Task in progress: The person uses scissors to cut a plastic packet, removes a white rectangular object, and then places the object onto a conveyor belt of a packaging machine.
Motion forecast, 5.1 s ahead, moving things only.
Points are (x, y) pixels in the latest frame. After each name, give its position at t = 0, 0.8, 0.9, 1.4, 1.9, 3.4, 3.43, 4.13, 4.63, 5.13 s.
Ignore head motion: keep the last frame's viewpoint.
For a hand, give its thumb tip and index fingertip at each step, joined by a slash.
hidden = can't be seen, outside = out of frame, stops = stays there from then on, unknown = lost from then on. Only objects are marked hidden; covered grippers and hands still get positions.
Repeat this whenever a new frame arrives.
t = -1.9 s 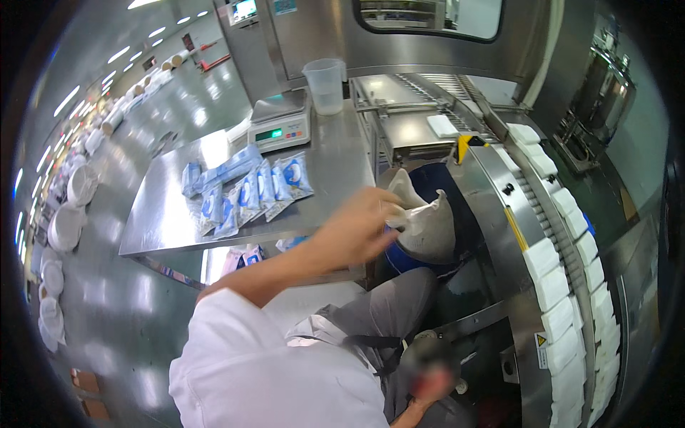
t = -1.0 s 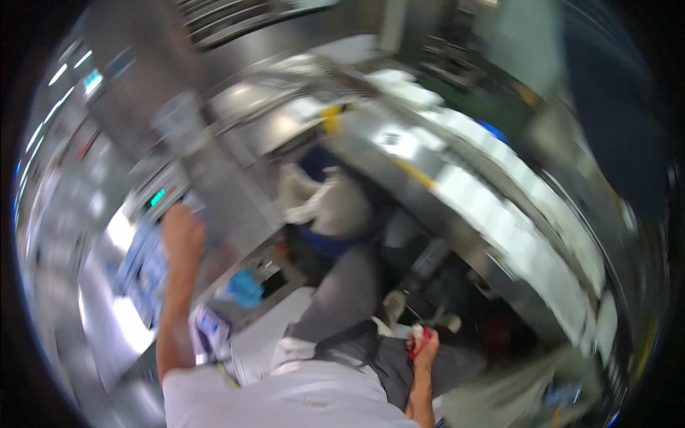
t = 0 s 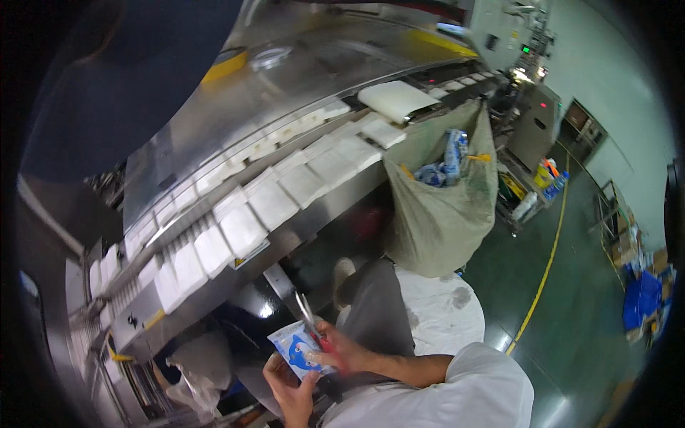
red-handled scissors: (317, 334) (333, 349) (331, 352) (334, 354) (341, 329) (324, 379) (324, 380) (333, 379) (330, 371) (333, 369)
blue and white plastic packet: (301, 350) (225, 345) (224, 345) (232, 342) (236, 342) (297, 349) (297, 350) (284, 345) stops
left hand: (315, 371)/(281, 356) (263, 348)/(247, 341) (264, 347)/(249, 339) (259, 343)/(257, 336) (261, 342)/(257, 338) (297, 358)/(299, 358) (297, 358)/(299, 358) (294, 348)/(301, 351) (288, 344)/(302, 346) (293, 343)/(304, 352)
right hand: (309, 356)/(303, 333) (343, 368)/(337, 353) (341, 372)/(337, 356) (344, 370)/(336, 356) (332, 346)/(337, 324) (328, 367)/(320, 365) (328, 367)/(320, 365) (337, 366)/(329, 365) (329, 356)/(327, 354) (333, 358)/(319, 353)

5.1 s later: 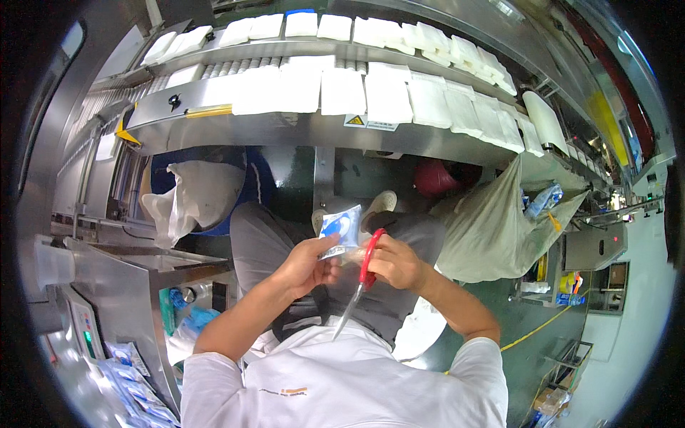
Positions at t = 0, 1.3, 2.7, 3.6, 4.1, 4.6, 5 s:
red-handled scissors: (360, 287) (359, 246) (374, 222) (429, 215) (418, 222) (372, 262) (447, 259)
blue and white plastic packet: (339, 231) (332, 273) (330, 238) (313, 261) (314, 285) (344, 254) (427, 232)
white rectangular stack of wipes: hidden hidden (347, 231) (381, 218) (365, 237) (368, 207) (321, 195)
left hand: (335, 234)/(338, 250) (339, 254)/(336, 252) (323, 206)/(319, 209) (313, 216)/(310, 213) (353, 248)/(352, 246) (365, 223)/(357, 216) (317, 215)/(314, 201)
right hand: (365, 275)/(364, 263) (346, 257)/(355, 240) (348, 230)/(368, 216) (401, 220)/(412, 213) (386, 238)/(403, 223) (359, 269)/(358, 253) (429, 253)/(444, 245)

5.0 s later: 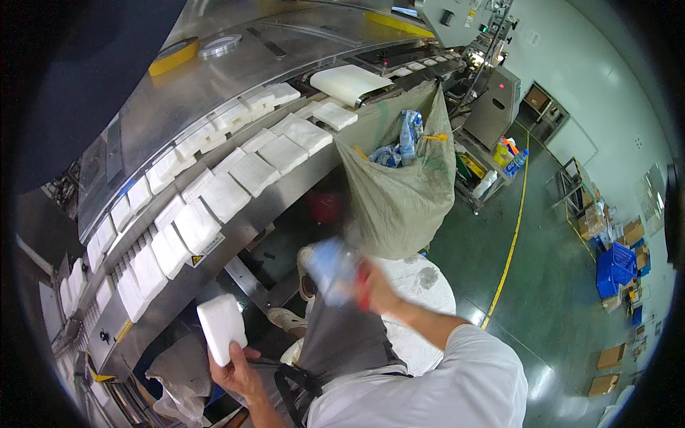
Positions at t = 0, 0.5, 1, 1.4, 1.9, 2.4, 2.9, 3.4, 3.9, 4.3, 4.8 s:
red-handled scissors: (361, 273) (402, 148) (291, 277) (290, 290) (295, 306) (293, 310) (295, 313) (294, 300) (291, 294) (286, 313) (249, 335)
blue and white plastic packet: (330, 269) (385, 156) hidden hidden hidden hidden hidden hidden hidden hidden hidden
blue and white plastic packet: outside outside outside outside outside outside outside outside outside outside (235, 369)
white rectangular stack of wipes: (223, 327) (261, 330) (265, 323) (262, 332) (152, 258) (129, 212) hidden hidden hidden hidden hidden
left hand: (232, 343)/(224, 334) (257, 343)/(246, 334) (245, 339)/(228, 317) (244, 342)/(235, 319) (130, 251)/(132, 246) (132, 171)/(135, 172) (132, 206)/(119, 195) outside outside outside (272, 381)/(269, 377)
right hand: (341, 284)/(350, 265) (399, 146)/(407, 147) (282, 316)/(276, 292) (282, 329)/(278, 300) (290, 328)/(289, 316) (291, 324)/(294, 317) (285, 321)/(292, 315) (292, 311)/(292, 306) (291, 307)/(294, 305) (290, 327)/(287, 317) (252, 356)/(249, 348)

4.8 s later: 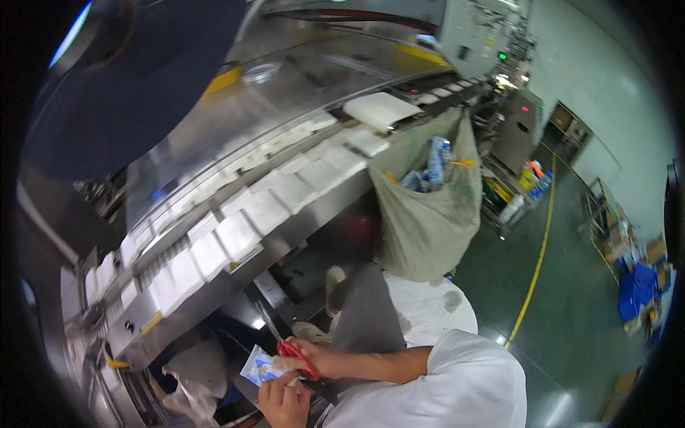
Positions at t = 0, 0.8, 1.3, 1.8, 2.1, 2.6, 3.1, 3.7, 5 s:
red-handled scissors: (283, 342) (327, 347) (328, 359) (328, 358) (320, 335) (305, 374) (304, 334) (320, 317) (302, 329)
blue and white plastic packet: (265, 370) (239, 343) (235, 333) (233, 333) (242, 335) (277, 343) (299, 360) (265, 352) (288, 348)
left hand: (299, 385)/(297, 380) (257, 354)/(244, 346) (254, 341)/(244, 336) (251, 340)/(242, 337) (252, 340)/(250, 339) (271, 352)/(276, 350) (283, 349)/(283, 350) (251, 336)/(250, 337) (261, 335)/(263, 338)
right hand: (283, 361)/(280, 354) (323, 360)/(317, 344) (329, 370)/(328, 354) (332, 370)/(331, 358) (321, 349)/(316, 329) (303, 362)/(298, 357) (305, 351)/(304, 335) (309, 345)/(306, 312) (309, 337)/(307, 318)

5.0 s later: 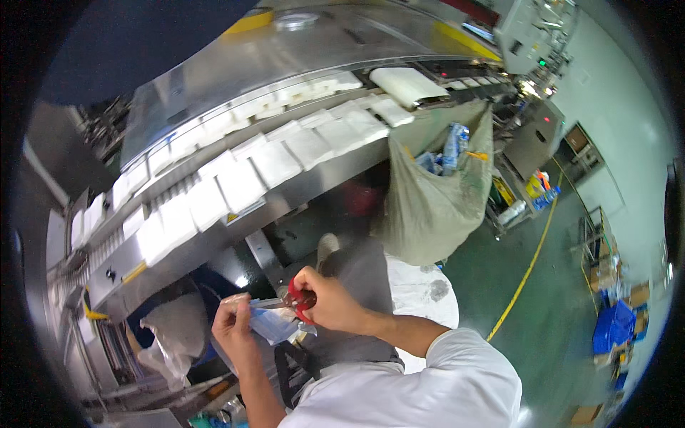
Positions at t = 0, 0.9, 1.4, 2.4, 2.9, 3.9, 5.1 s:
red-handled scissors: (289, 302) (345, 259) (318, 333) (337, 250) (316, 267) (313, 283) (318, 284)
blue and white plastic packet: (273, 322) (277, 350) (296, 321) hidden hidden hidden hidden
white rectangular stack of wipes: hidden (295, 295) (283, 268) (299, 294) (283, 304) (148, 184) (134, 173)
left hand: (244, 304)/(246, 309) (278, 306)/(286, 300) (273, 287)/(272, 281) (276, 312)/(270, 296) (260, 325)/(246, 289) (138, 171)/(137, 172) (140, 164)/(126, 159)
right hand: (296, 310)/(296, 290) (323, 284)/(330, 265) (309, 334)/(311, 315) (338, 254)/(322, 261) (303, 303)/(303, 269) (300, 299)/(298, 298) (310, 298)/(312, 295)

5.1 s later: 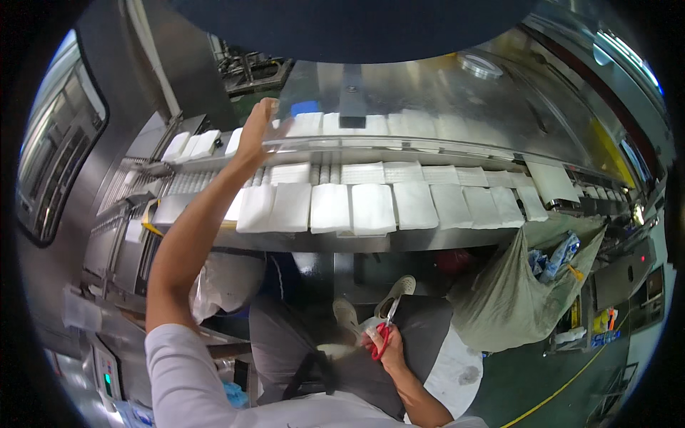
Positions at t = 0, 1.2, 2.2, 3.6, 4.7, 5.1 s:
red-handled scissors: (387, 324) (389, 322) (368, 321) (365, 357) (342, 334) (356, 358)
blue and white plastic packet: hidden (150, 380) (311, 322) (286, 299) (318, 360) (301, 326)
left hand: (287, 124)/(273, 110) (162, 378)/(136, 376) (318, 333)/(287, 305) (304, 326)/(291, 304) (314, 332)/(313, 336) (276, 291)/(280, 297)
right hand: (373, 332)/(375, 330) (377, 322)/(377, 325) (348, 341)/(356, 324) (355, 370)/(366, 359) (329, 354)/(344, 339) (339, 367)/(351, 352)

